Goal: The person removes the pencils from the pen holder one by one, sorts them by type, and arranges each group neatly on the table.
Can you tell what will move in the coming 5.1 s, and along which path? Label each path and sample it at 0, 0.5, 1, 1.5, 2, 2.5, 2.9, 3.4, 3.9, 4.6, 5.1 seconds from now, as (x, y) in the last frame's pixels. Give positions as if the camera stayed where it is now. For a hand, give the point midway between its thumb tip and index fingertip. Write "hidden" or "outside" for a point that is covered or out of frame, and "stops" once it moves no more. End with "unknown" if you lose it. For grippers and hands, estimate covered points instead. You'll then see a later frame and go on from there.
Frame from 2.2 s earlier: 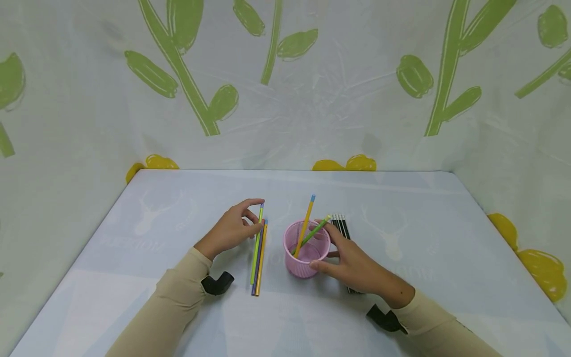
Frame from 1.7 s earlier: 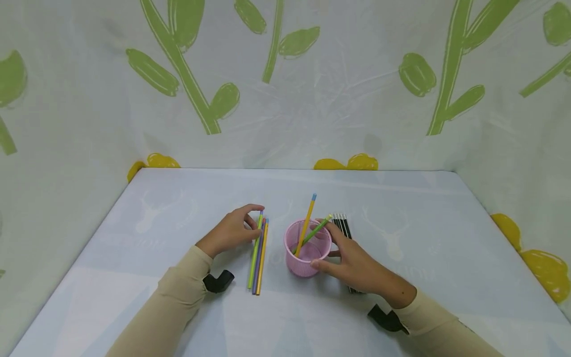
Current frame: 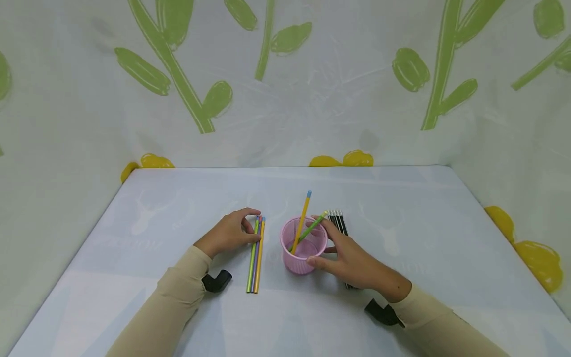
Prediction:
yellow pencil with blue eraser: (302, 222) (302, 222) (302, 222) (302, 222) (302, 223) (301, 223) (300, 223) (300, 223) (295, 217) (272, 205) (257, 215)
left hand: (259, 227) (265, 211) (295, 205) (306, 200) (307, 202) (307, 202) (306, 204) (305, 203) (297, 192) (262, 171) (248, 179)

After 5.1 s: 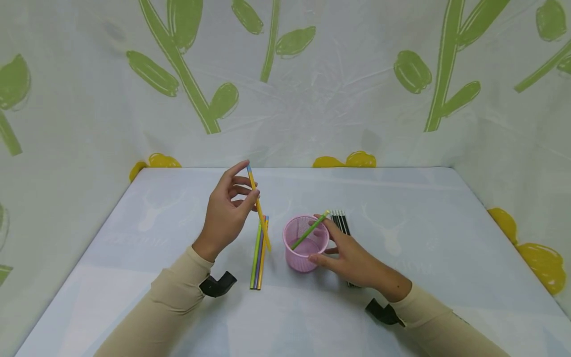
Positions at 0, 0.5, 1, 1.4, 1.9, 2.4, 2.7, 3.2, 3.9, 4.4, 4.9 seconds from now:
yellow pencil with blue eraser: (260, 211) (257, 228) (251, 242) (252, 245) (255, 249) (256, 248) (254, 262) stops
green mechanical pencil: (310, 230) (310, 230) (310, 230) (310, 230) (310, 230) (310, 230) (310, 230) (310, 230) (316, 225) (309, 222) (294, 227)
left hand: (252, 177) (256, 196) (255, 211) (257, 216) (260, 223) (261, 223) (261, 220) (291, 205) (321, 217) (314, 217) (297, 215)

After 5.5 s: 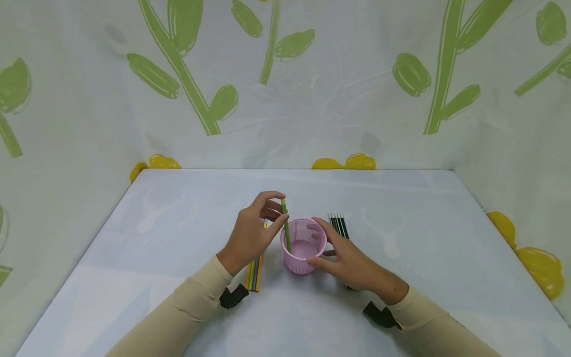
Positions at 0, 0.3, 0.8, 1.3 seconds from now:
green mechanical pencil: (287, 228) (274, 212) (243, 221) (242, 249)
left hand: (284, 208) (265, 189) (238, 190) (249, 223)

